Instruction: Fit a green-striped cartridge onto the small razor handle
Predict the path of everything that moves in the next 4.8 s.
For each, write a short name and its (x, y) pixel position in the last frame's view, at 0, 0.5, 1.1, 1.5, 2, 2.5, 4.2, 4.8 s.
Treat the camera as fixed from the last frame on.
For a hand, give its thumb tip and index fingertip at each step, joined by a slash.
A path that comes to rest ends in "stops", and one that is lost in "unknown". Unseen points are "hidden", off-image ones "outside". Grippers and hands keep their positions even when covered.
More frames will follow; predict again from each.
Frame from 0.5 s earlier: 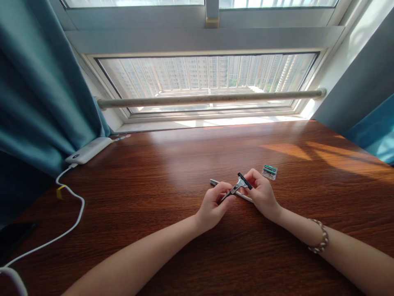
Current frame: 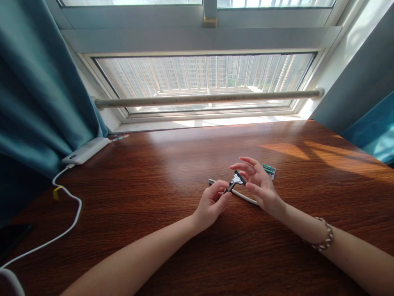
small razor with green-striped head: (231, 187) (230, 187) (211, 180) (210, 180) (212, 178) (214, 181) stops
white toothbrush: (238, 193) (238, 193) (238, 193) (233, 191) (239, 177) (278, 167) (308, 162) (296, 161)
clear case of razor cartridges: (269, 171) (269, 171) (269, 171) (269, 171) (269, 171) (269, 172) (295, 165) hidden
left hand: (231, 194)/(231, 192) (230, 192)/(231, 192) (211, 176)/(217, 184) (209, 173)/(216, 181) (212, 174)/(219, 178) (214, 176)/(220, 180) stops
right hand: (247, 183)/(244, 159) (242, 188)/(243, 160) (233, 186)/(236, 178) (232, 194)/(232, 191) (238, 179)/(236, 181) (262, 175)/(277, 165) (291, 171)/(298, 151) (289, 162)/(286, 158)

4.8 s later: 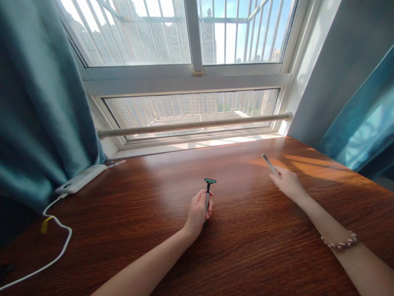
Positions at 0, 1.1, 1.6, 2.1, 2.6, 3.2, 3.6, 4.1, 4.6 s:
small razor with green-striped head: (207, 196) (207, 196) (208, 196) (207, 197) (209, 201) (223, 207) (243, 184) (263, 179) (263, 179)
white toothbrush: (276, 173) (267, 180) (267, 180) (267, 181) (265, 179) (273, 192) stops
left hand: (208, 192)/(212, 196) (208, 192)/(213, 197) (207, 191)/(212, 197) (206, 192)/(212, 197) (208, 192)/(213, 197) (222, 200)/(223, 205) (227, 203)/(229, 201) (230, 205)/(232, 206) (232, 207)/(234, 208)
right hand: (271, 174)/(269, 170) (268, 182)/(269, 185) (270, 183)/(270, 185) (272, 183)/(269, 183) (259, 184)/(257, 180) (228, 220)/(233, 224) (246, 194)/(250, 199) (266, 185)/(270, 190) (267, 186)/(271, 187)

